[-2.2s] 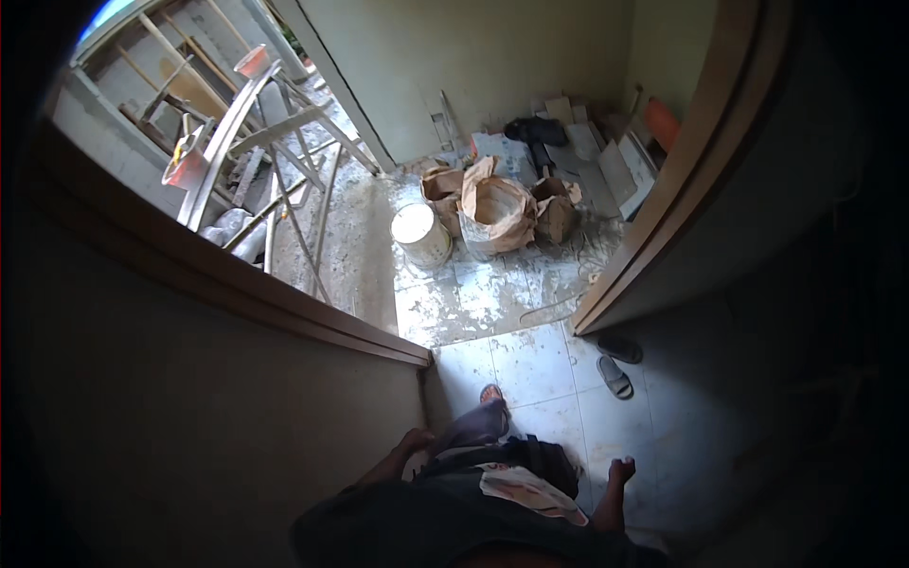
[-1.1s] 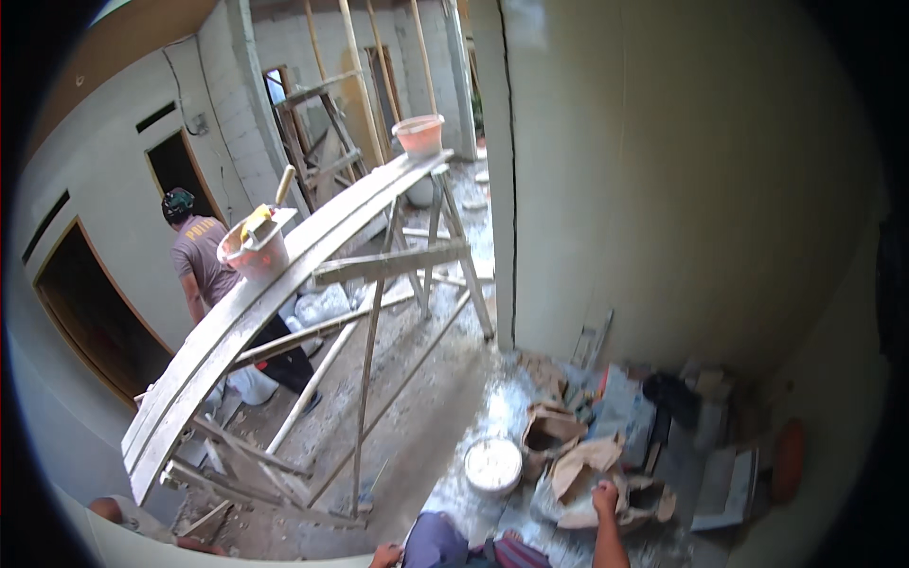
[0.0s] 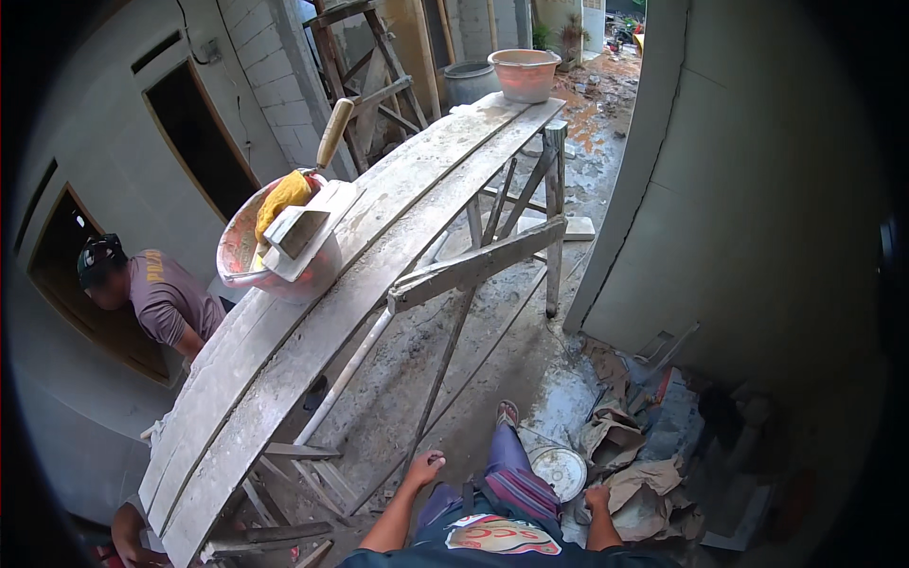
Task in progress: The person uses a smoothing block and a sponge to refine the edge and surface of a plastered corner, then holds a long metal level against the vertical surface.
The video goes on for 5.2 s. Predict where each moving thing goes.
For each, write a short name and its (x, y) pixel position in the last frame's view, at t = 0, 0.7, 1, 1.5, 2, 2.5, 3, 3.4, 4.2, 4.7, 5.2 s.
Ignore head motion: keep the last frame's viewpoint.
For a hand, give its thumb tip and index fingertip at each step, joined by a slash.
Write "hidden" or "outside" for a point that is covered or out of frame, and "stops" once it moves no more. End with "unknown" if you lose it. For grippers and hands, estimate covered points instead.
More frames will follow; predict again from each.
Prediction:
long metal straightedge bar: (673, 349) (673, 349) (673, 349) (679, 345) (675, 345) (592, 348) (538, 345) (535, 334) (552, 327) (552, 322) (571, 323)
left hand: (444, 457)/(441, 452) (508, 375)/(505, 374) (523, 362)/(521, 361) (474, 376)/(469, 379) (518, 375)/(511, 379) (516, 385)/(512, 385) (457, 432)/(452, 430) (472, 440)/(467, 439) (514, 370)/(505, 365) (516, 327)/(519, 337) (562, 324)/(562, 313)
right hand: (585, 491)/(587, 489) (626, 409)/(629, 409) (643, 398)/(648, 399) (676, 344)/(687, 349) (671, 345)/(677, 348) (623, 359)/(620, 366) (551, 340)/(549, 339) (543, 329)/(540, 324) (578, 322)/(571, 313) (635, 319)/(623, 311) (677, 347)/(670, 328)

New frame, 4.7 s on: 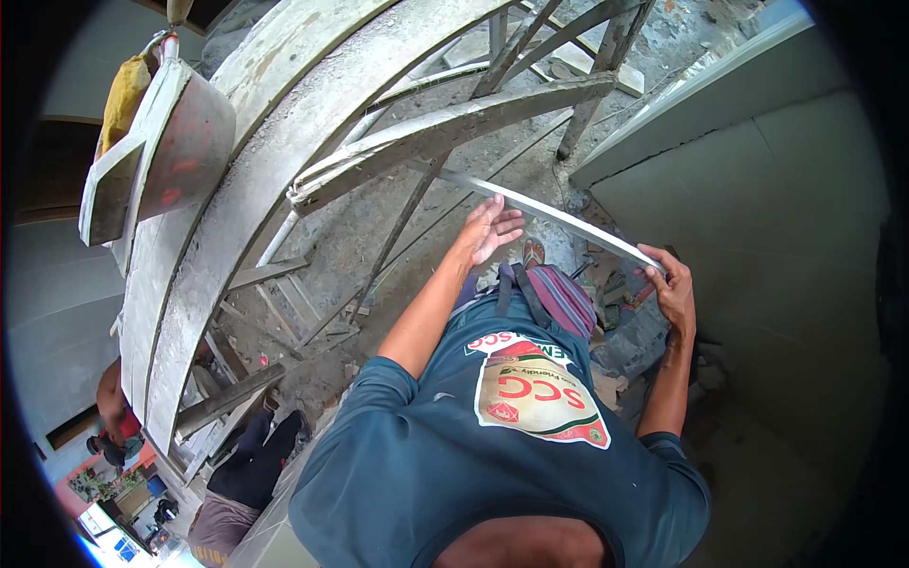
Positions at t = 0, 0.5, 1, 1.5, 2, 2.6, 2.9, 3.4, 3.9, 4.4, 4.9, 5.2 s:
long metal straightedge bar: (547, 213) (573, 221) (583, 228) (597, 167) (555, 106) (572, 137) (602, 175) (623, 205) (585, 155) (553, 97) (555, 97) (544, 85)
left hand: (501, 193)/(505, 198) (561, 216)/(566, 198) (578, 225)/(583, 212) (516, 220)/(516, 212) (494, 221)/(495, 214) (531, 203)/(531, 196) (540, 208)/(542, 202) (610, 161)/(611, 156) (545, 170)/(540, 168) (521, 176)/(520, 173) (486, 211)/(482, 203) (488, 212)/(483, 204)
right hand: (649, 264)/(640, 245) (674, 322)/(679, 295) (634, 331)/(636, 329) (645, 304)/(651, 277) (576, 162)/(579, 121) (607, 244)/(611, 200) (655, 336)/(665, 288) (663, 346)/(647, 315) (633, 288)/(638, 241) (559, 103)/(553, 74) (543, 81)/(535, 65) (520, 56)/(523, 55)

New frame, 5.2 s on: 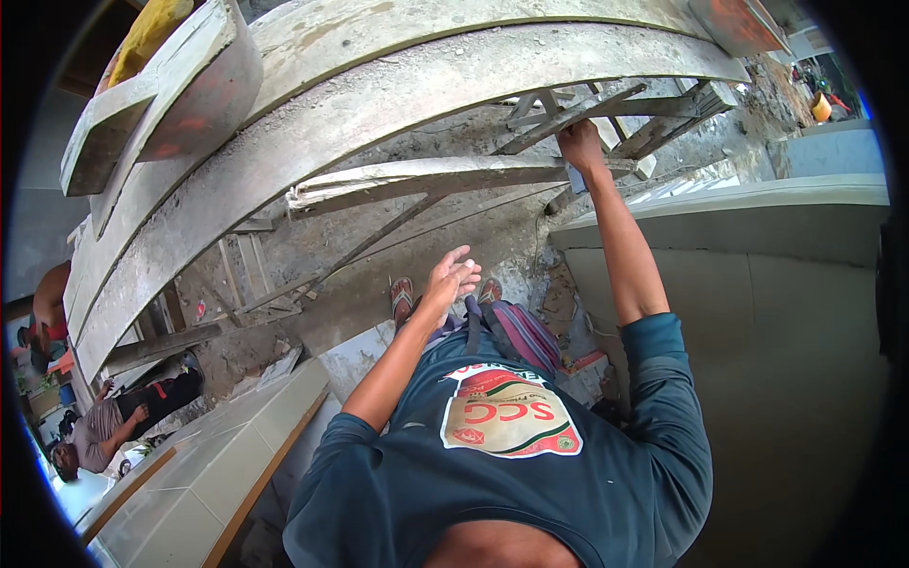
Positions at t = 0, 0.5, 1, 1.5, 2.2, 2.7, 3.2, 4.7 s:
long metal straightedge bar: (570, 156) (575, 130) (636, 248) (623, 294) (667, 282) (633, 338) (605, 344) (852, 265)
left hand: (469, 257)/(466, 246) (479, 269)/(476, 256) (586, 247)/(584, 233) (640, 278)/(639, 268) (670, 322)/(685, 287) (603, 337)/(631, 319) (579, 333)/(620, 315) unknown
right hand: (560, 119)/(563, 118) (570, 96)/(574, 91) (646, 295)/(639, 276) (580, 399)/(587, 379) (591, 361)/(605, 350) (623, 344)/(640, 339) (599, 348)/(619, 342) (783, 280)/(796, 279)

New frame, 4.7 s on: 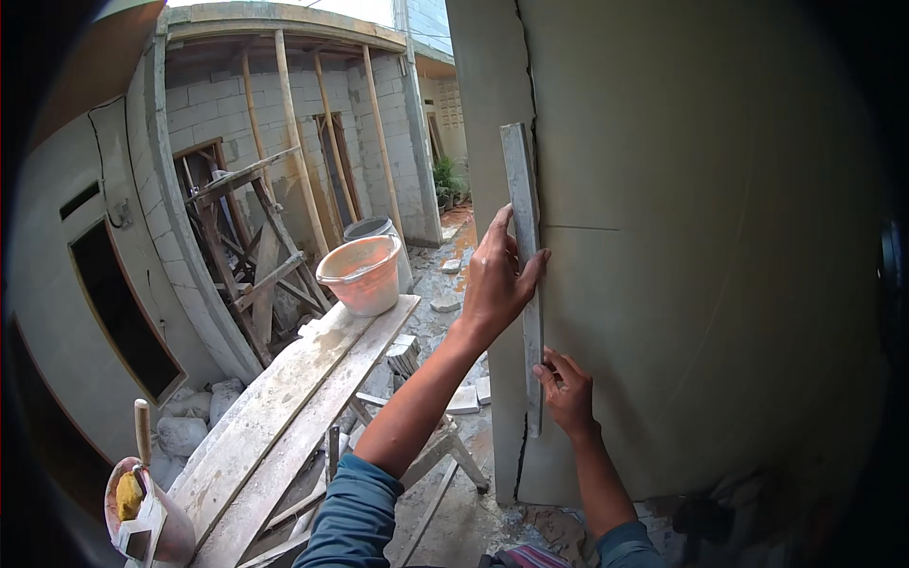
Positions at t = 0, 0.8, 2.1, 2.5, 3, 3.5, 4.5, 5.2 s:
long metal straightedge bar: (530, 277) (518, 310) (451, 306) (410, 332) (363, 381) (339, 405) (359, 391) (372, 371)
left hand: (544, 251)/(509, 204) (488, 166)/(435, 141) (397, 212)/(398, 205) (357, 239)/(348, 238) (286, 293)/(275, 293) (255, 307)/(261, 304) (287, 306)/(301, 292) (294, 291)/(306, 282)
right hand: (537, 367)/(543, 348) (562, 419)/(564, 407) (542, 445)/(533, 472) (520, 443)/(491, 460) (483, 446)/(462, 471) (439, 477)/(426, 490) (458, 498)/(470, 482) (483, 465)/(485, 454)

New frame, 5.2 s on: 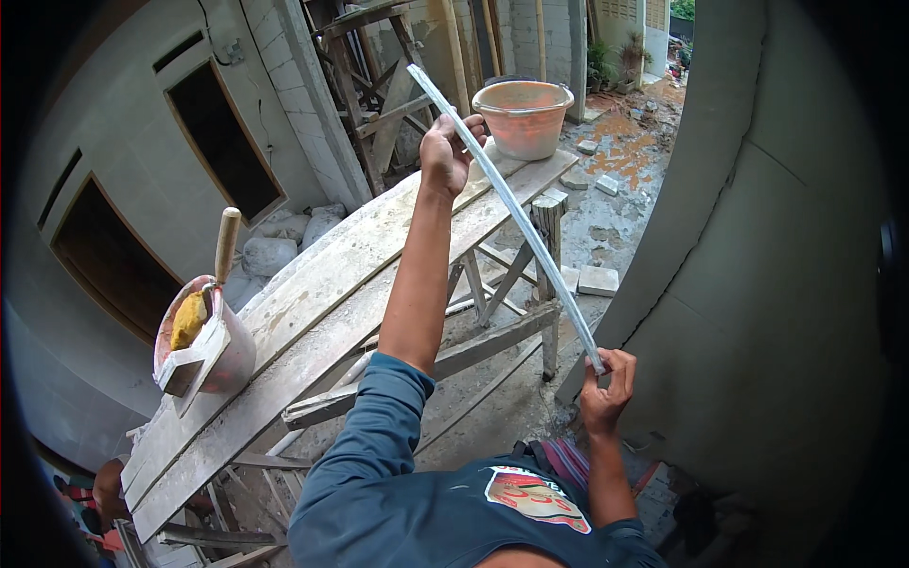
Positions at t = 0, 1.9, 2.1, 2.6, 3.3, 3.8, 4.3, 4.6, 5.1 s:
long metal straightedge bar: (518, 216) (533, 358) (544, 364) (610, 256) (618, 205) (584, 205) (588, 194) (654, 167) (701, 176)
left hand: (444, 112)/(460, 106) (533, 371)/(527, 362) (532, 378)/(538, 380) (591, 230)/(588, 192) (628, 179)/(616, 143) (567, 150)/(559, 136) (590, 152)/(570, 127) (673, 140)/(642, 102) (736, 138)/(704, 91)
right hand: (592, 359)/(602, 348) (557, 311)/(549, 315) (568, 320)/(560, 318) (599, 307)/(613, 283) (629, 316)/(652, 288) (626, 322)/(641, 299) (620, 319)/(631, 301) (646, 302)/(661, 285) (660, 305)/(667, 296)

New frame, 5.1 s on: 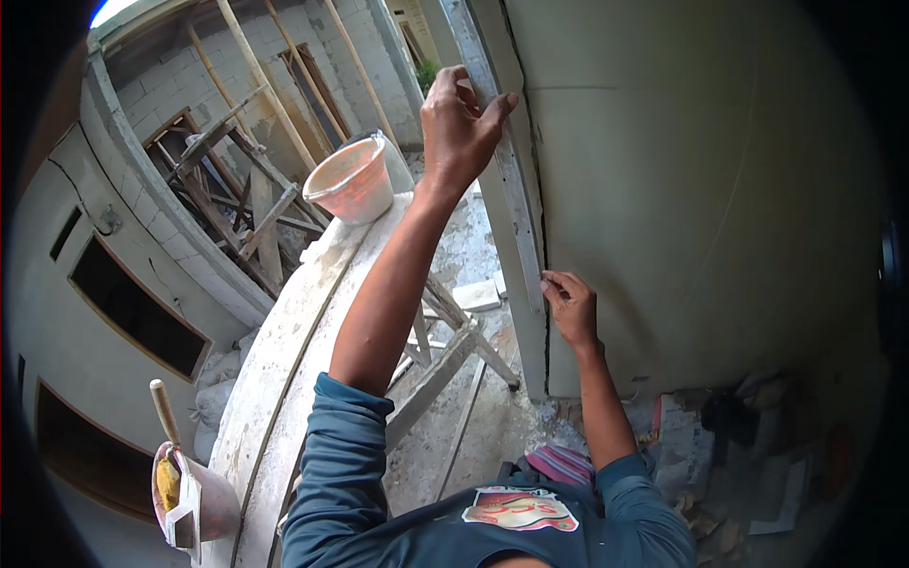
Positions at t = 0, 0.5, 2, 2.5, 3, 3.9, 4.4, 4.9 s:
long metal straightedge bar: (506, 149) (517, 283) (521, 158) (509, 115) (511, 182) (502, 371) (495, 382) (499, 379)
left hand: (509, 95)/(462, 73) (504, 211)/(469, 196) (530, 135)/(502, 116) (518, 81)/(476, 45) (514, 147)/(470, 114) (495, 347)/(484, 326) (488, 362)/(478, 344) (501, 370)/(488, 358)
right hand: (544, 280)/(546, 268) (588, 353)/(590, 346) (544, 263)/(549, 251) (539, 222)/(541, 212) (545, 279)/(548, 269) outside outside outside

